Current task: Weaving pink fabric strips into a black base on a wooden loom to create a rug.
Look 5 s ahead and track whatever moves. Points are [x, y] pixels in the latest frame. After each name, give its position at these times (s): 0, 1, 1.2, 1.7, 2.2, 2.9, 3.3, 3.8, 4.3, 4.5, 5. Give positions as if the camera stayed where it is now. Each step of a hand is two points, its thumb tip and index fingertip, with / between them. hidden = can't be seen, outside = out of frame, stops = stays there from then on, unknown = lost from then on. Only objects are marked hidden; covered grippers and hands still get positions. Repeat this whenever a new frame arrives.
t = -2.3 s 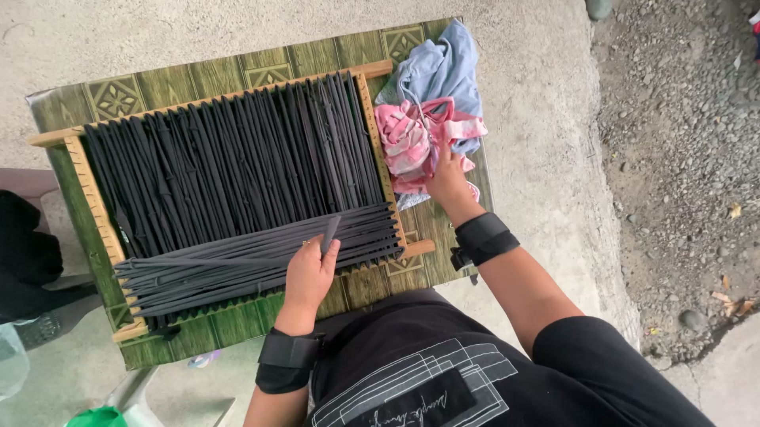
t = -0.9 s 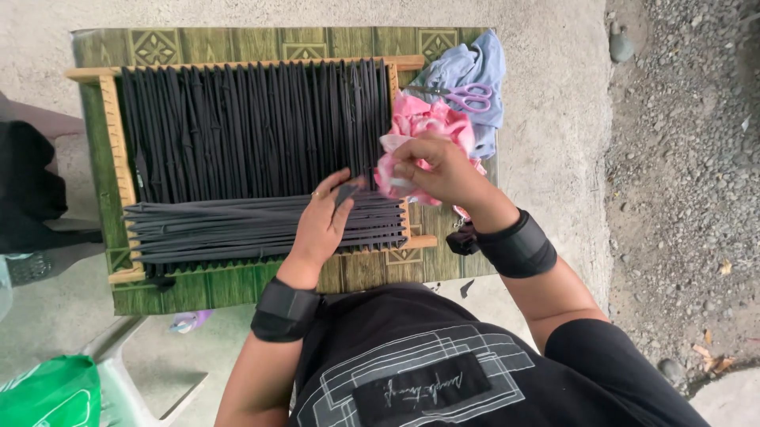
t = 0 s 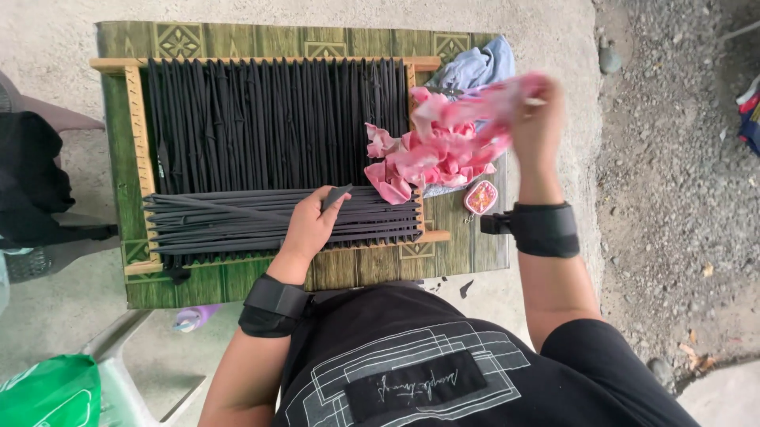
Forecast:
dark gray fabric strip: [335, 197] [325, 179] [341, 189] [298, 171] [297, 159] [327, 255] [127, 269] [160, 234] [263, 248] [245, 214] [221, 213]
pink tie-dye fabric strip: [499, 101] [382, 119] [359, 112] [302, 114] [316, 126] [297, 180] [206, 246] [244, 212] [221, 207] [274, 211] [253, 227]
purple-handled scissors: [461, 91] [461, 91] [461, 91] [468, 93] [537, 136] [315, 125] [327, 114] [271, 168] [290, 158] [330, 131] [335, 149]
left hand: [343, 195]/[347, 198] [345, 176]/[350, 162] [376, 192]/[366, 177] [314, 171]/[320, 155] [308, 160]/[309, 158] [320, 261]/[328, 252] [157, 270]/[164, 250] [200, 240]/[218, 211] [276, 260]/[285, 245] [261, 226]/[256, 205] [257, 213]/[257, 223]
right hand: [518, 88]/[524, 83] [403, 144]/[380, 130] [391, 111]/[375, 115] [479, 97]/[480, 93] [536, 140]/[546, 146] [322, 169]/[340, 138] [329, 154]/[343, 142] [278, 225]/[271, 182] [297, 239]/[277, 196] [307, 202]/[306, 171] [285, 224]/[289, 183]

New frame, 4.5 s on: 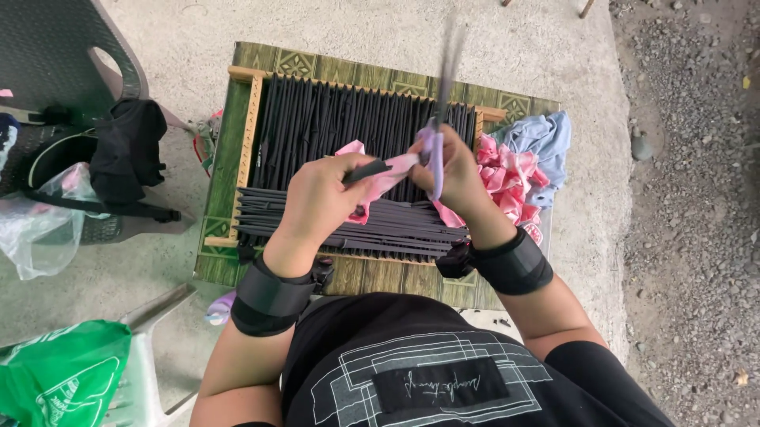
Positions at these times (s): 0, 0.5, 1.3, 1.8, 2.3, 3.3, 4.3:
dark gray fabric strip: [366, 172] [352, 165] [360, 171] [377, 183] [383, 204] [395, 184] [337, 155]
pink tie-dye fabric strip: [382, 178] [373, 181] [387, 177] [403, 179] [401, 168] [406, 165] [361, 154]
purple-handled scissors: [437, 125] [452, 130] [456, 123] [460, 107] [492, 105] [478, 118] [420, 181]
left hand: [377, 183]/[375, 167] [382, 169]/[376, 179] [388, 181]/[396, 169] [401, 203]/[391, 200] [389, 195]/[402, 176] [411, 190]/[412, 183] [354, 151]/[365, 166]
right hand: [406, 178]/[412, 153] [401, 182]/[409, 151] [409, 167]/[422, 158] [411, 149]/[426, 137] [424, 145]/[440, 137] [417, 160]/[436, 140] [415, 229]/[417, 195]

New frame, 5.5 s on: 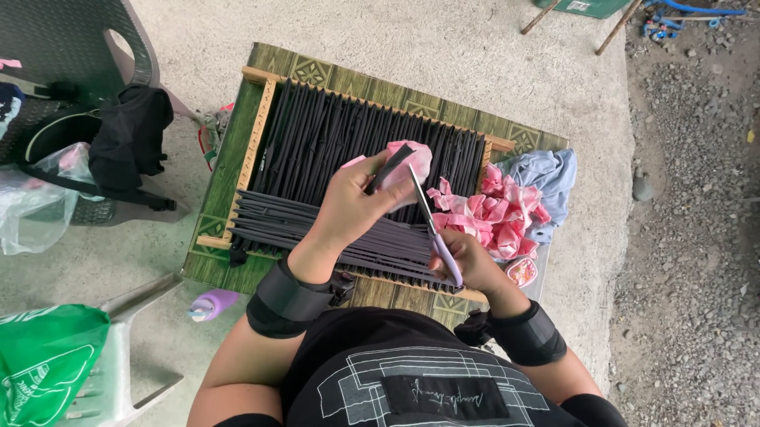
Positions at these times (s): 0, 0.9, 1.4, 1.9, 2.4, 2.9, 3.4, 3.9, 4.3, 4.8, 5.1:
dark gray fabric strip: [388, 168] [388, 165] [374, 152] [389, 161] [369, 157] [368, 175] [415, 173] [441, 200] [417, 177] [411, 185] [419, 193]
pink tie-dye fabric strip: [406, 166] [408, 176] [396, 170] [399, 185] [378, 183] [383, 184] [429, 166] [432, 184] [408, 186] [364, 175] [361, 177]
purple-handled scissors: [432, 228] [437, 218] [435, 224] [433, 219] [431, 184] [432, 199] stops
left hand: [413, 191]/[409, 166] [408, 169]/[415, 164] [393, 158]/[405, 155] [406, 172]/[411, 171] [385, 164]/[390, 166] [387, 183]/[389, 183] [428, 188]/[428, 185] [438, 199]/[438, 190] [409, 179]/[409, 175] [408, 194]/[406, 188] [414, 188]/[408, 183]
right hand: [428, 263]/[435, 259] [431, 251]/[431, 246] [430, 257]/[434, 248] [428, 256]/[433, 247] [429, 212]/[440, 210] [428, 178]/[420, 161] [422, 212]/[428, 170] [443, 184]/[444, 179] [418, 201]/[422, 191] [428, 204]/[424, 195] [425, 199]/[423, 196]

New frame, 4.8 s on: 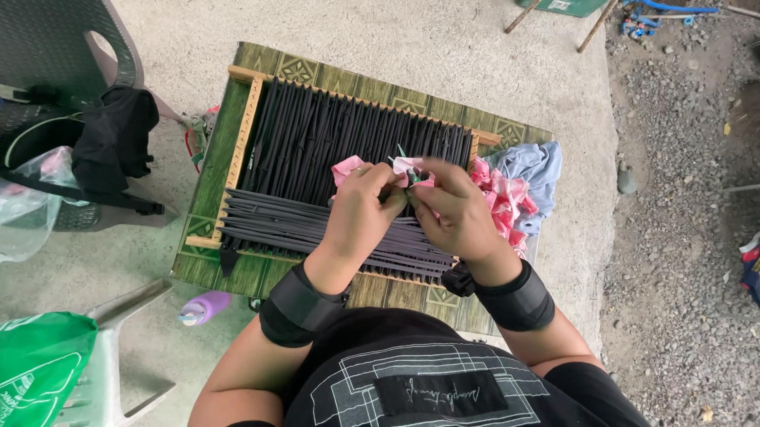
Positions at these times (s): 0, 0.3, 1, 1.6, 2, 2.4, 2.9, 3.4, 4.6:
dark gray fabric strip: [401, 181] [409, 189] [407, 190] [405, 189] [404, 188] [422, 183] [413, 195] [422, 191] [336, 155]
pink tie-dye fabric strip: [354, 172] [351, 175] [395, 171] [360, 182] [409, 198] [412, 207] [397, 205] [414, 204] [377, 168]
purple-handled scissors: [412, 177] [412, 177] [412, 177] [412, 177] [412, 177] [412, 177] [412, 177] [412, 177] [425, 158]
left hand: [399, 190]/[397, 184] [405, 184]/[398, 179] [397, 172]/[403, 173] [424, 201]/[424, 188] [412, 194]/[424, 199] [407, 196]/[417, 190] [411, 202]/[418, 181] [416, 198]/[411, 187] [349, 161]/[347, 161]
right hand: [419, 199]/[414, 191] [416, 195]/[414, 192] [417, 211]/[422, 211] [413, 194]/[417, 182] [423, 201]/[423, 188] [420, 200]/[433, 175] [419, 203]/[426, 204] [430, 197]/[433, 193] [433, 184]/[441, 172]

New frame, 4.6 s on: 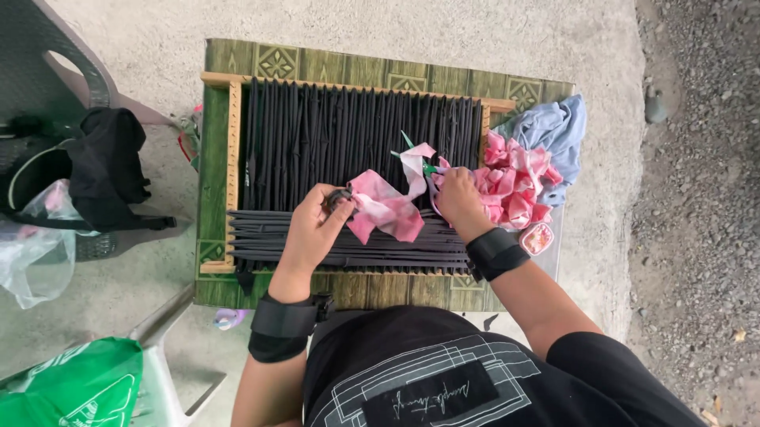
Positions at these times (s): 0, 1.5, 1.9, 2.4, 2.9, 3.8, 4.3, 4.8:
dark gray fabric strip: [337, 198] [464, 252] [423, 286] [415, 298] [414, 283] [412, 283] [405, 289] [378, 255]
pink tie-dye fabric strip: [382, 206] [390, 225] [413, 255] [426, 256] [426, 254] [440, 229] [426, 219] [390, 254]
purple-handled scissors: [431, 173] [551, 207] [467, 268] [451, 257] [454, 257] [526, 196] [442, 239] [427, 232]
left hand: [351, 203]/[349, 202] [458, 243]/[458, 236] [415, 231]/[406, 227] [420, 246]/[414, 241] [424, 242]/[419, 239] [428, 249]/[432, 233] [416, 236]/[415, 224] [394, 219]/[391, 213]
right hand: [441, 189]/[449, 176] [483, 220]/[497, 205] [463, 304]/[460, 257] [451, 276]/[457, 271] [451, 290]/[453, 271] [464, 226]/[476, 212] [441, 297]/[439, 260] [434, 270]/[441, 266]

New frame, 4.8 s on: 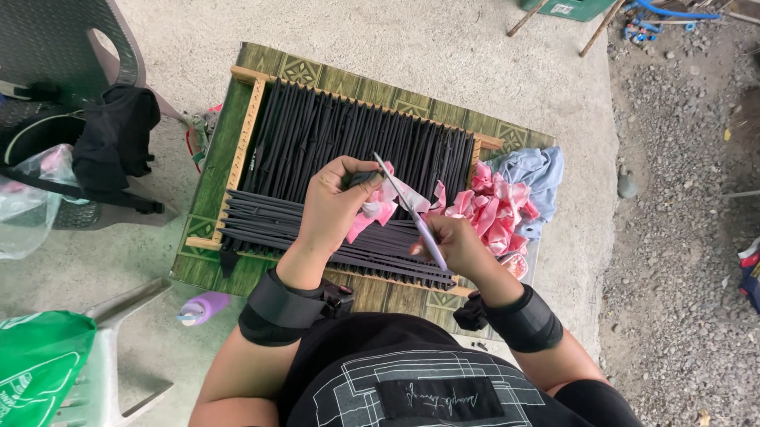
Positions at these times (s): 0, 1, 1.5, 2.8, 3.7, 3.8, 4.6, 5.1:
dark gray fabric strip: [362, 179] [208, 131] [270, 142] [327, 158] stops
pink tie-dye fabric strip: [374, 211] [322, 179] [406, 194] [339, 181] [318, 177] [374, 178] [331, 199] [319, 183]
purple-handled scissors: [412, 213] [409, 138] stops
left hand: [381, 178]/[379, 173] [191, 81]/[184, 88] [254, 96]/[236, 99] [146, 83]/[180, 117] [394, 194]/[397, 193] [363, 145]/[369, 166] [395, 232]/[404, 224] [374, 173]/[379, 180]
right hand: [414, 247]/[422, 245] [399, 224]/[395, 232] [537, 236]/[532, 253] [494, 255]/[493, 247] [403, 203]/[396, 191] [414, 224]/[409, 197] [395, 214]/[391, 217] [450, 181]/[448, 175]

